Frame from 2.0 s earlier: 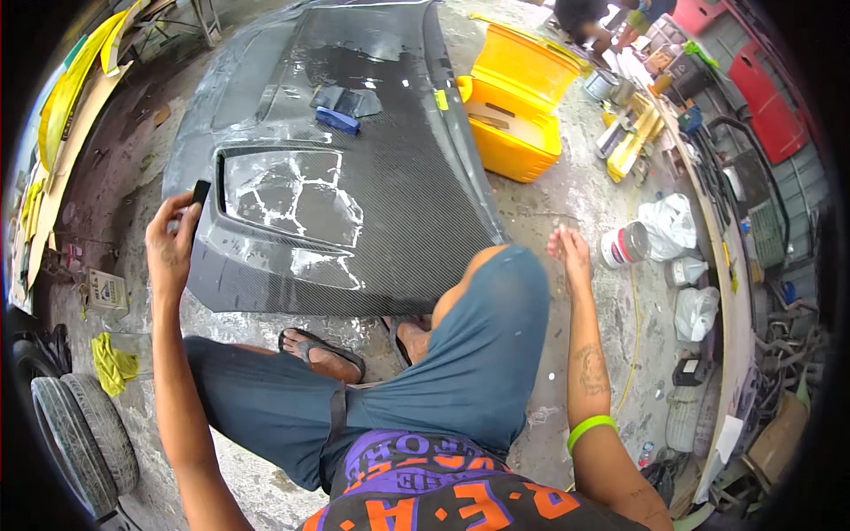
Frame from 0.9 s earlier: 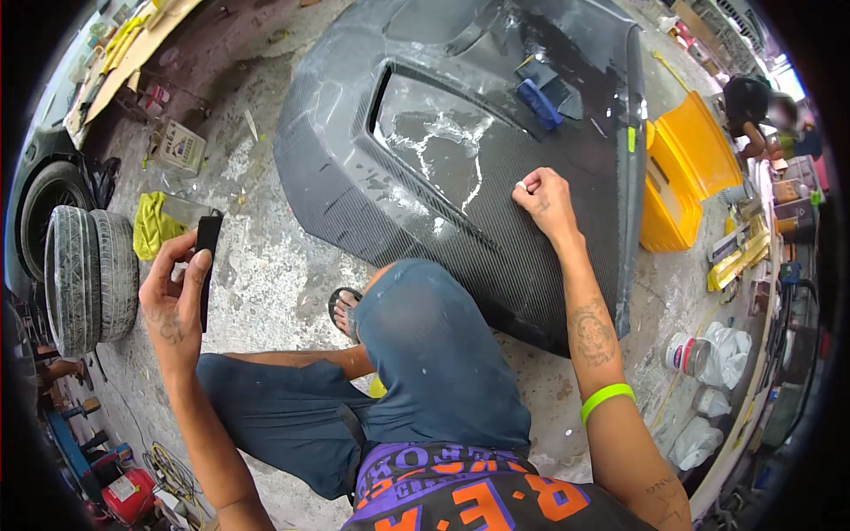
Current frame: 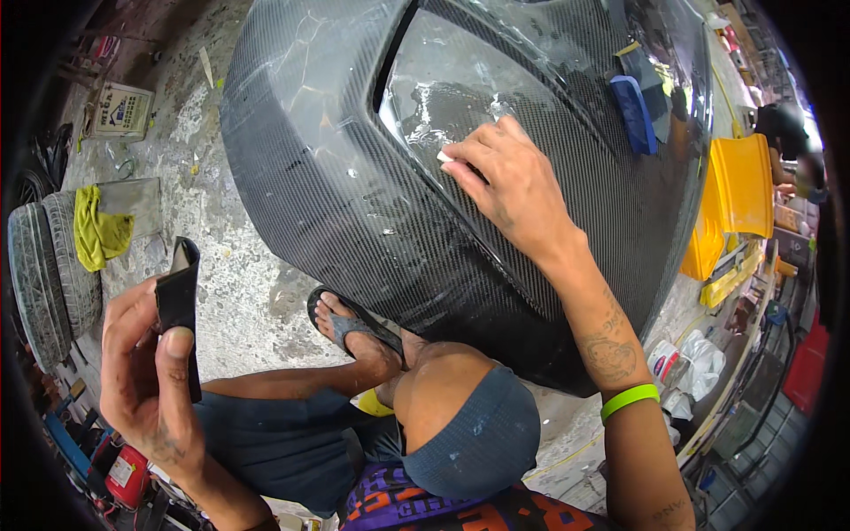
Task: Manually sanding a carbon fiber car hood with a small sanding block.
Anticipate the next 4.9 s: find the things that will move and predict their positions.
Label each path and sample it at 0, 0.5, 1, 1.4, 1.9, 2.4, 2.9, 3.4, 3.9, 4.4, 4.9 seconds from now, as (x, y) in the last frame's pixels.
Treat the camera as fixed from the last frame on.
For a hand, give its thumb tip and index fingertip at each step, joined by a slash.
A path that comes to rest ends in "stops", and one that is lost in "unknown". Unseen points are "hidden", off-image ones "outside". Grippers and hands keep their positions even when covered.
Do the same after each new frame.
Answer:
black sandpaper sheet: (178, 289) (171, 297) (139, 269) (154, 319) (161, 327) (171, 356) (192, 313) (413, 163) (543, 100) (552, 112) (644, 175)
thin dark brown sanding block: (193, 365) (185, 374) (150, 333) (171, 376) (183, 386) (198, 405) (212, 373) (334, 284) (503, 174) (556, 188) (637, 233)
small white chalk-like stick: (445, 157) (455, 169) (510, 173) (510, 173) (510, 173) (510, 173) (510, 173) hidden hidden hidden (503, 189)
yellow plastic bin with hinged lid: (724, 202) (724, 202) (724, 202) (708, 208) (716, 242) (708, 302) (698, 299) (708, 299) stops
left hand: (171, 330)/(153, 293) (167, 341)/(152, 299) (137, 292)/(131, 271) (157, 335)/(147, 321) (169, 353)/(155, 333) (183, 389)/(166, 365) (185, 343)/(175, 323) (415, 193)/(400, 164) (536, 116)/(521, 100) (475, 148)/(452, 96) (506, 198)/(501, 182)
right hand: (452, 163)/(457, 150) (476, 173)/(470, 155) (697, 207)/(705, 200) (674, 242)/(684, 240) (653, 245)/(658, 241) (620, 283)/(622, 279) (606, 282)/(598, 286) (640, 297)/(635, 292) (568, 122)/(546, 115) (554, 127)/(565, 119) (642, 182)/(653, 173)

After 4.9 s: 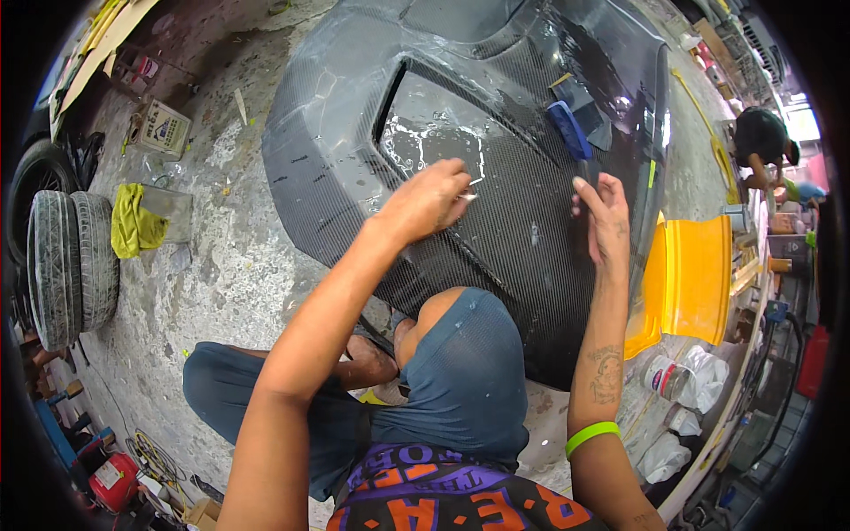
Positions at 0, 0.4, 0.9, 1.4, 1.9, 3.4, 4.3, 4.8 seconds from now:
black sandpaper sheet: (583, 175) (489, 160) (428, 156) (421, 156) (422, 156) (583, 250) (561, 223) (420, 158)
thin dark brown sanding block: (584, 223) (515, 174) (451, 168) (444, 175) (443, 175) (592, 281) (577, 255) hidden
small white chalk-like stick: (469, 196) (500, 213) (538, 236) stops
left hand: (472, 204)/(468, 193) (358, 122)/(345, 106) (332, 138)/(315, 119) (330, 140)/(314, 121) (328, 137)/(314, 120) (490, 268)/(525, 185) (399, 160)/(372, 93) (339, 153)/(308, 127)
right hand: (580, 180)/(592, 173) (490, 173)/(501, 155) (435, 173)/(432, 155) (425, 172)/(421, 160) (423, 168)/(417, 157) (576, 266)/(579, 246) (554, 239)/(553, 218) (425, 176)/(416, 158)

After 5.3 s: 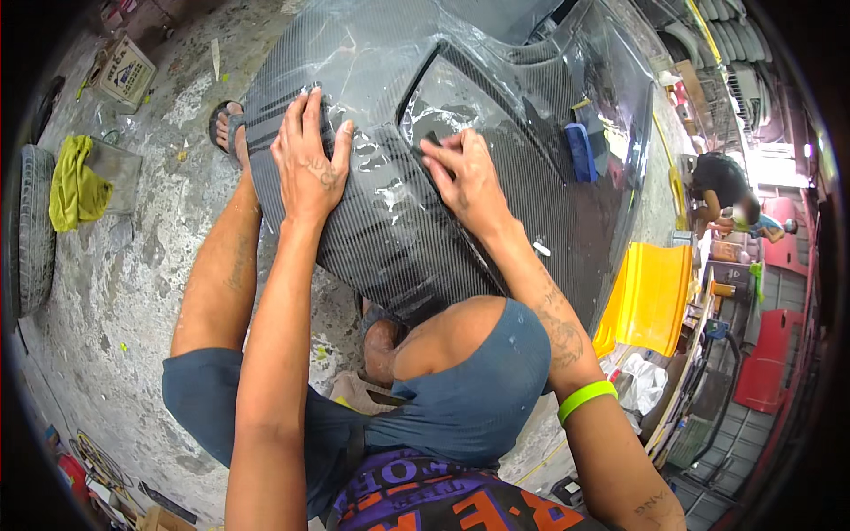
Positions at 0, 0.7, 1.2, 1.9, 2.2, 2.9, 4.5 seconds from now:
black sandpaper sheet: (432, 141) (432, 150) (438, 110) (431, 138) (428, 133) (428, 123) (439, 144)
right hand: (427, 160)/(424, 141) (427, 165)/(424, 148) (432, 136)/(429, 119) (431, 171)/(425, 149) (428, 165)/(422, 143) (432, 151)/(426, 131) (434, 167)/(427, 146)

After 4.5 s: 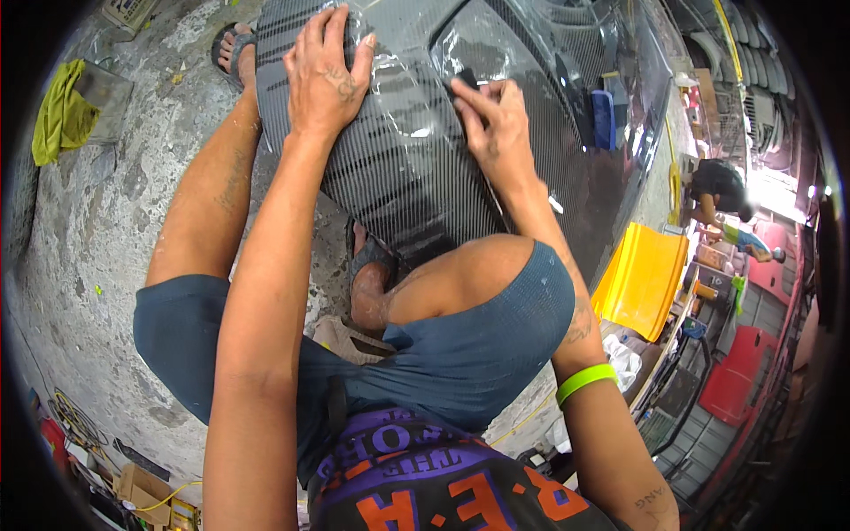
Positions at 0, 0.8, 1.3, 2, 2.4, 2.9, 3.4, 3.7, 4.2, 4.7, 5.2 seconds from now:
black sandpaper sheet: (466, 80) (468, 60) (465, 88) (453, 70) (465, 70) (464, 73) (465, 83) (465, 77) (469, 89) (466, 86) (466, 81)

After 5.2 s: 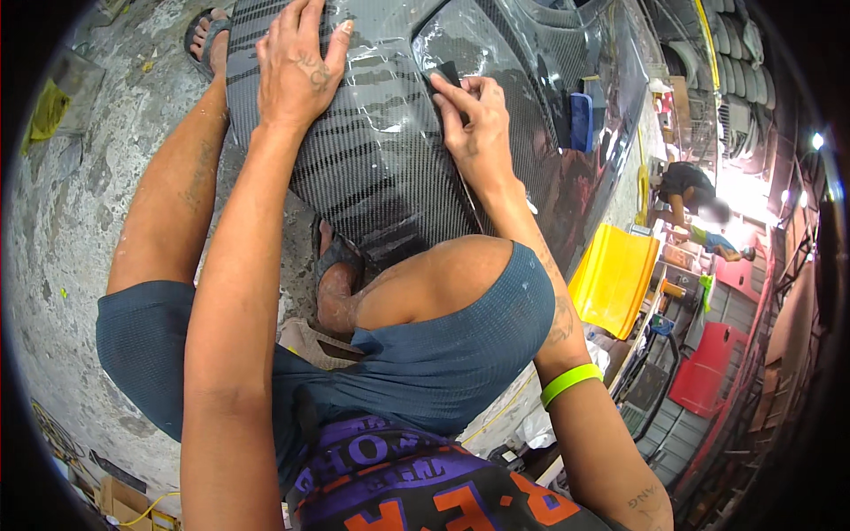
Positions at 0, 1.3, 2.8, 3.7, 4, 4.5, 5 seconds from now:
black sandpaper sheet: (446, 73) (447, 75) hidden (525, 124) (521, 136) (522, 146) (504, 143)
thin dark brown sanding block: hidden hidden hidden (485, 139) (480, 145) (482, 143) (459, 180)
left hand: (340, 25)/outside (340, 21)/outside (210, 128)/(209, 21) (519, 149)/(506, 137) (513, 135)/(492, 118) (499, 112)/(494, 122) (503, 138)/(494, 147)
right hand: (439, 94)/(434, 72) (443, 107)/(435, 81) (494, 263)/(494, 269) (550, 127)/(554, 108) (542, 141)/(540, 140) (536, 154)/(529, 143) (504, 160)/(512, 135)

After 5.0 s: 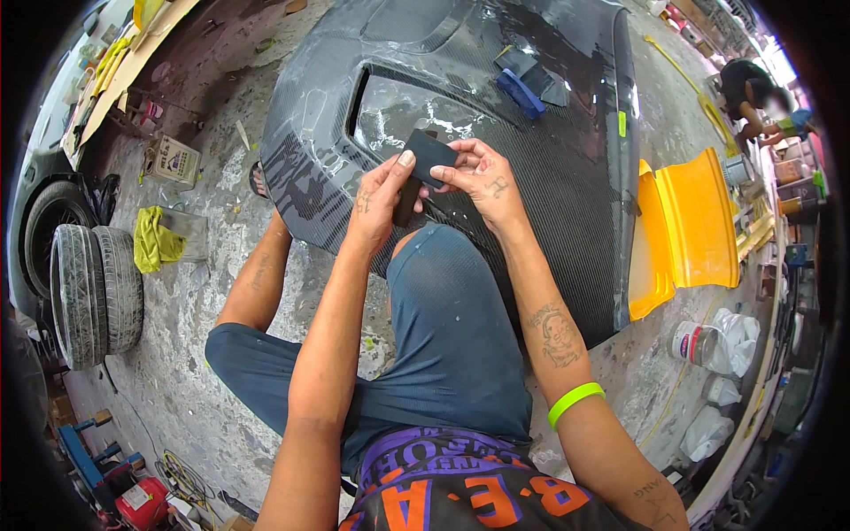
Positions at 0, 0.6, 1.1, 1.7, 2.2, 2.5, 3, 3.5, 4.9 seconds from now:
black sandpaper sheet: (429, 158) (428, 160) (422, 146) (448, 149) (438, 166) (433, 161) (430, 170) (430, 161) (411, 156)
thin dark brown sanding block: (406, 200) (409, 208) (399, 179) (376, 173) (415, 159) (413, 196) (408, 211) stops
left hand: (411, 157)/(427, 165) (406, 162)/(425, 180) (421, 160)/(413, 148) (397, 163)/(387, 132) (424, 171)/(413, 144) (417, 167)/(418, 149) (406, 167)/(418, 156) (411, 170)/(421, 163) (384, 159)/(415, 167)
right hand: (435, 169)/(444, 147) (434, 168)/(431, 133) (437, 158)/(433, 144) (460, 152)/(458, 141) (439, 167)/(448, 147) (439, 160)/(449, 145) (446, 142)/(437, 140) (450, 137)/(442, 140) (431, 146)/(433, 155)

